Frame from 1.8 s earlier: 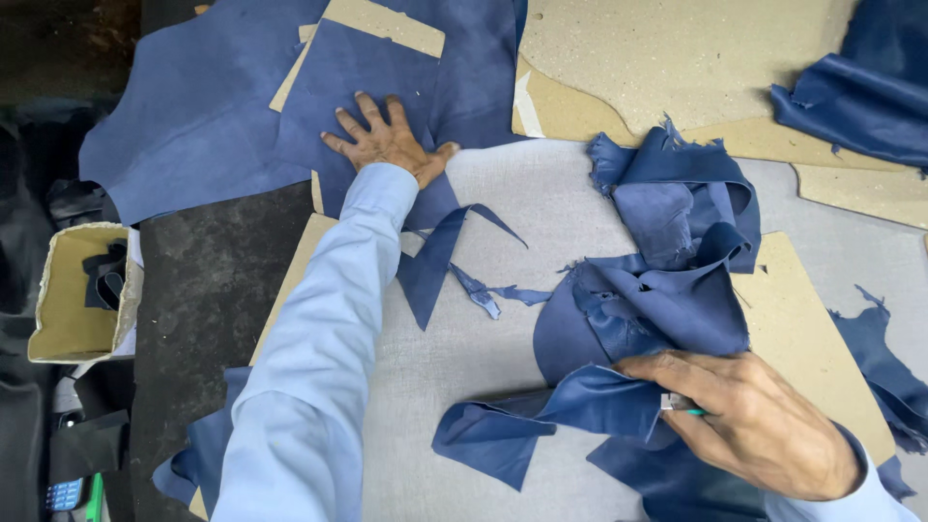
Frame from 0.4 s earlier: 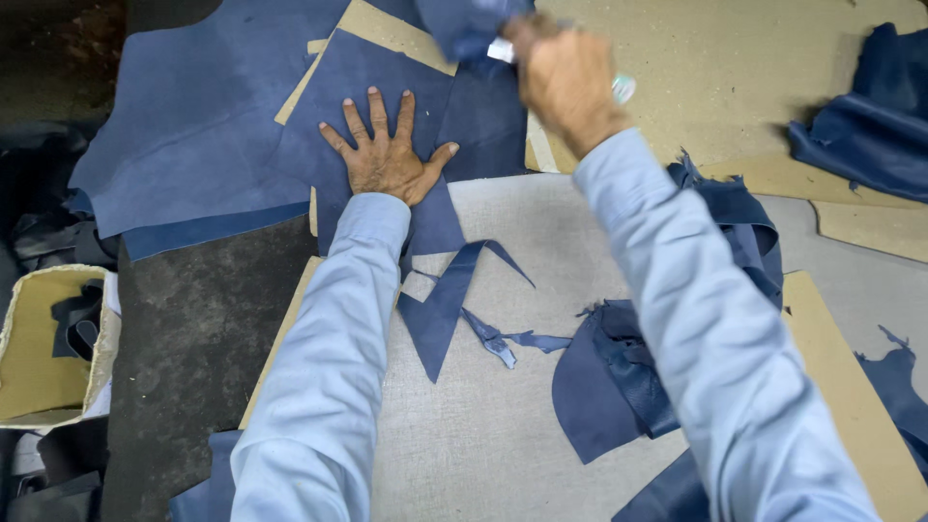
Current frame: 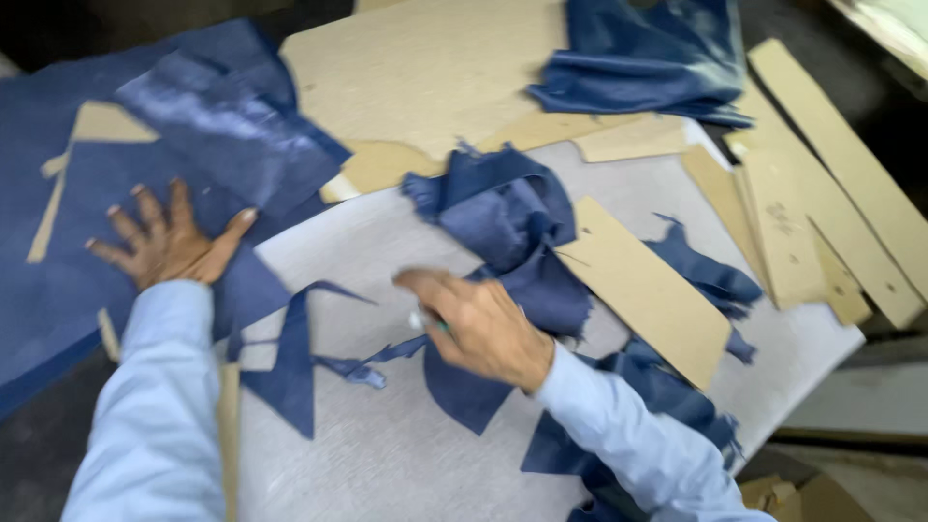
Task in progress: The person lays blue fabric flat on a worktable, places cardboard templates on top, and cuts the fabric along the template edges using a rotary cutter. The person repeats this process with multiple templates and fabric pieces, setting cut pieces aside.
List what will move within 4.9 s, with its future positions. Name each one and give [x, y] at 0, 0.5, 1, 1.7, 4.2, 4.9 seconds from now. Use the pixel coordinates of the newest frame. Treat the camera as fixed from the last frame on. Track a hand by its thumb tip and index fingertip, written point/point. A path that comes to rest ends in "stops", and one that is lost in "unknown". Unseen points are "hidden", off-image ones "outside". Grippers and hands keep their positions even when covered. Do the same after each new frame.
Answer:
large ragged blue leather piece: [638, 406] [638, 406] [610, 418] [617, 446] hidden [446, 482]
left hand: [261, 205]/[168, 164] [462, 426]/[440, 359] [536, 492]/[502, 435] [525, 472]/[517, 501] unknown
right hand: [431, 315]/[404, 272] [650, 485]/[658, 448] [657, 516]/[656, 492] [704, 404]/[698, 385] outside [603, 391]/[600, 374]

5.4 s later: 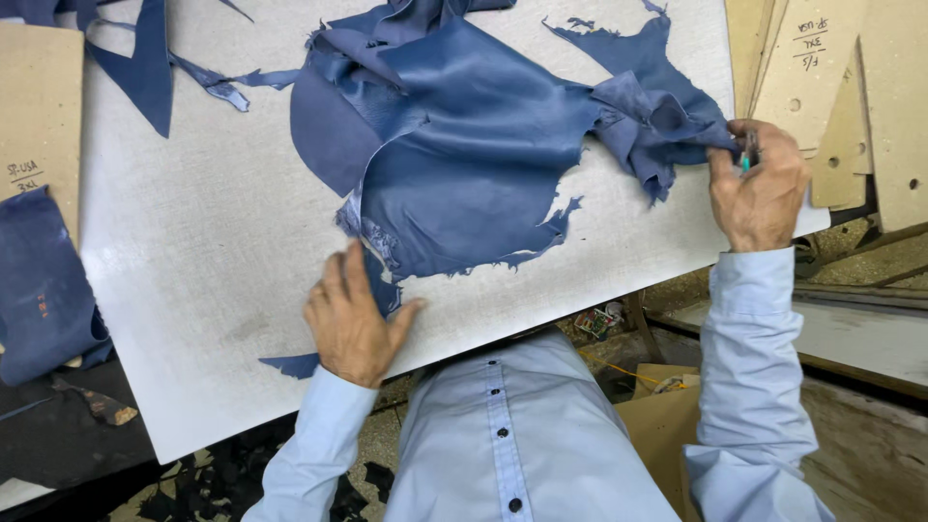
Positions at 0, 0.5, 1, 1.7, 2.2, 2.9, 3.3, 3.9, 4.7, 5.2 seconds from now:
large ragged blue leather piece: [471, 160] [479, 168] [487, 23] [400, 212] [400, 198] [389, 243] [365, 240] [379, 247] stops
left hand: [422, 303]/[356, 246] [271, 278]/[266, 281] [141, 80]/[117, 68] [324, 244]/[273, 232] [329, 219]/[342, 207] [354, 313]/[299, 289] [511, 296]/[447, 226] [416, 249]/[350, 187] [481, 382]/[486, 355] [541, 350]/[545, 325]
right hand: [731, 144]/[733, 140] [844, 82]/[841, 90] [871, 142]/[868, 134] [604, 238]/[617, 210] [483, 221]/[492, 218] [523, 240]/[541, 215] [504, 212]/[522, 205] [482, 280]/[497, 230] [532, 409]/[535, 405] [738, 219]/[774, 211]

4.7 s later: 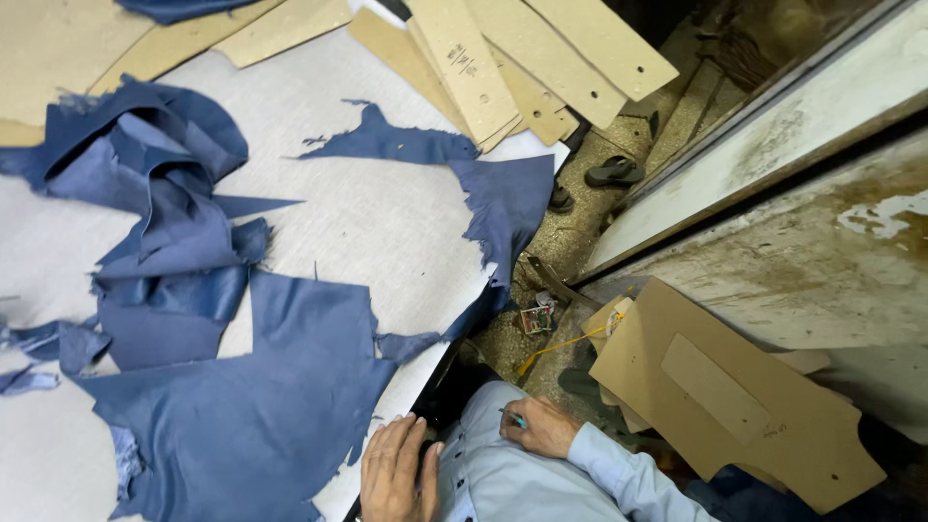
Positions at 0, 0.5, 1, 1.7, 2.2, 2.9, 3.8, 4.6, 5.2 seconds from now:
tapered cardboard template with two holes: hidden hidden hidden [406, 125] [356, 213] [318, 399] [262, 384] outside outside
oblong cardboard template with one hole: [464, 65] [464, 65] [446, 64] [378, 126] stops
curved cardboard template with handwriting: hidden hidden [442, 80] [442, 80] [442, 80] [442, 80] [442, 80] [443, 89] [333, 206]
left hand: [434, 446]/[418, 421] [459, 381]/[443, 361] [456, 384]/[429, 370] [447, 409]/[421, 391] [393, 433]/[364, 427] [322, 503]/[271, 514] [296, 466]/[205, 466] outside [397, 427]/[354, 425]
right hand: [505, 434]/[508, 428] [512, 189]/[532, 168] [479, 117]/[493, 110] [457, 185]/[484, 148] [463, 212]/[459, 200] [359, 302]/[349, 301] [443, 185]/[470, 133] [476, 134]/[494, 113] [428, 233]/[421, 213]

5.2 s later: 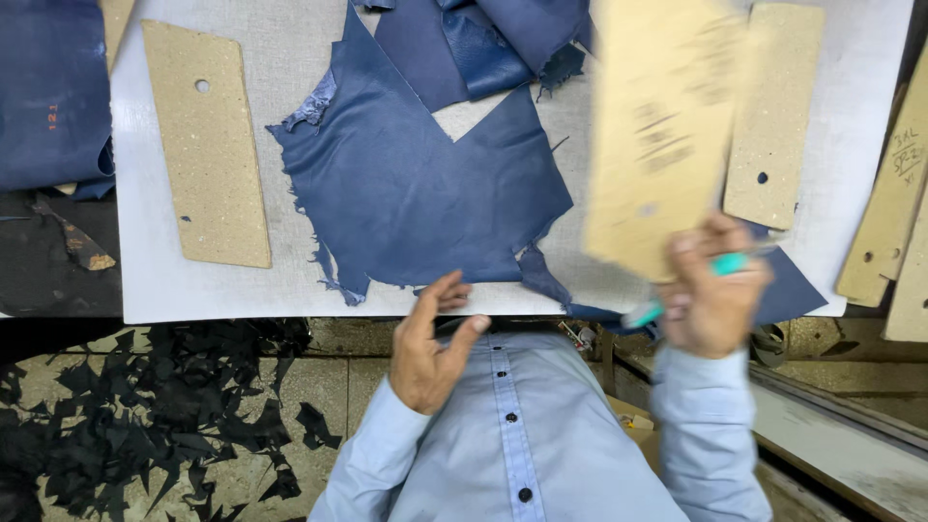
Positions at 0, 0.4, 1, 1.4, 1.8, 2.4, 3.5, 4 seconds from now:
curved cardboard template with handwriting: [664, 123] [451, 201] [435, 209] [442, 203] [444, 204] [431, 201] [481, 222] [470, 193]
left hand: [474, 317]/[449, 274] [358, 308]/[365, 296] [341, 225]/[325, 197] [351, 187]/[321, 151] [339, 190]/[318, 147] [303, 141]/[277, 102] [373, 196]/[398, 188] [329, 154]/[312, 112]
right hand: [690, 238]/[707, 216] [521, 302]/[519, 281] [574, 277]/[580, 254] [584, 264]/[594, 240] [584, 238]/[588, 203] [578, 246]/[581, 235] [602, 264]/[609, 250] [598, 273]/[600, 258]

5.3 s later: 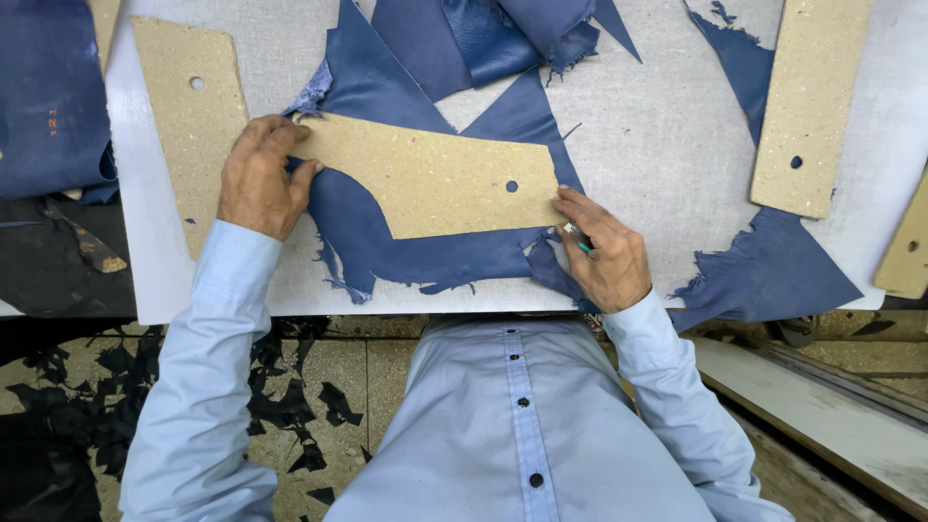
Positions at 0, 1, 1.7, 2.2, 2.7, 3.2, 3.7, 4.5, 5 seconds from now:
large ragged blue leather piece: [428, 249] [428, 249] [428, 249] [428, 249] [428, 249] [428, 249] [428, 249] [428, 249] [351, 112]
curved cardboard template with handwriting: [435, 177] [432, 179] [437, 182] [445, 180] [441, 183] [434, 184] [438, 182] [461, 179] [422, 178]
left hand: [315, 168]/[301, 132] [295, 173]/[291, 156] [294, 184]/[289, 166] [301, 189]/[284, 164] [293, 192]/[275, 170] [277, 188]/[259, 166] [329, 185]/[290, 154] [276, 138]/[258, 120] [323, 126]/[300, 120]
right hand: [564, 231]/[557, 201] [574, 222]/[572, 206] [579, 216]/[579, 193] [591, 213]/[595, 202] [585, 214]/[590, 206] [579, 209]/[587, 200] [566, 214]/[567, 192] [574, 213]/[579, 185] [440, 208]/[428, 168]

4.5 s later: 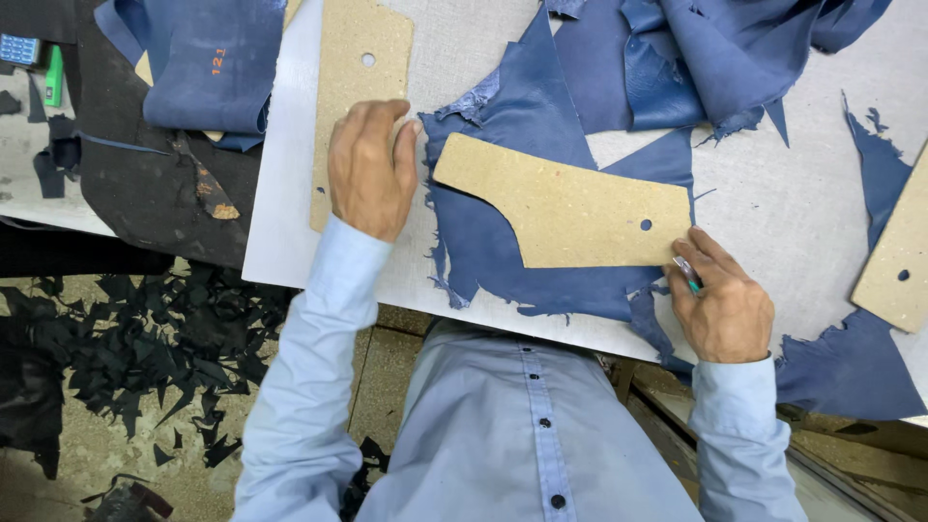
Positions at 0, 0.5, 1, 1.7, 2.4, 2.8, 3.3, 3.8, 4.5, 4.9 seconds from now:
large ragged blue leather piece: [529, 283] [521, 132] [527, 132] [520, 135] [537, 137] stops
curved cardboard template with handwriting: [563, 206] [539, 200] [544, 202] [545, 200] [544, 199] [551, 206] [556, 216] [613, 182] [589, 283] [602, 285]
left hand: [419, 129]/[408, 108] [448, 124]/[428, 113] [444, 137]/[452, 137] [432, 160]/[431, 136] [430, 156]/[422, 138] [433, 166]/[397, 116] [466, 219]/[438, 163] [507, 300]/[492, 248] [546, 236]/[556, 219] [606, 243]/[614, 217]
right hand: [670, 267]/[682, 242] [546, 232]/[550, 193] [544, 234]/[547, 188] [524, 232]/[537, 179] [524, 229]/[535, 177] [553, 240]/[576, 181] [600, 236]/[626, 192] [673, 281]/[679, 258] [644, 283]/[653, 244] [630, 322]/[621, 301]

